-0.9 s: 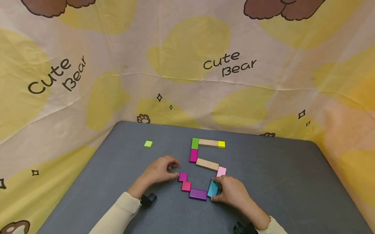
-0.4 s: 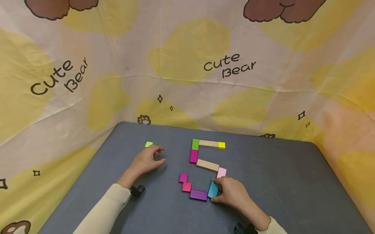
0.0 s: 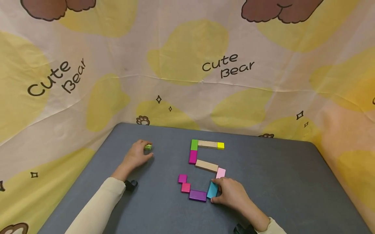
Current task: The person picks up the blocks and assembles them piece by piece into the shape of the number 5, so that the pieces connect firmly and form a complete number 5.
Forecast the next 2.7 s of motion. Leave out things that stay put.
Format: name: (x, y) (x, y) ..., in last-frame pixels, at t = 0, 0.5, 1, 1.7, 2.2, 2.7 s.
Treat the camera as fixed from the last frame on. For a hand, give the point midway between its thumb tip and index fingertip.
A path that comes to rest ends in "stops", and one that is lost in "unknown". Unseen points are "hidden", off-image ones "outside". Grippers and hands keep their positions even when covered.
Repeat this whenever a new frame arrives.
small light green cube block: (148, 147) (148, 146) (148, 147) (163, 155) (174, 165) (178, 169)
left hand: (150, 149) (145, 146) (146, 147) (161, 157) (172, 167) (176, 171)

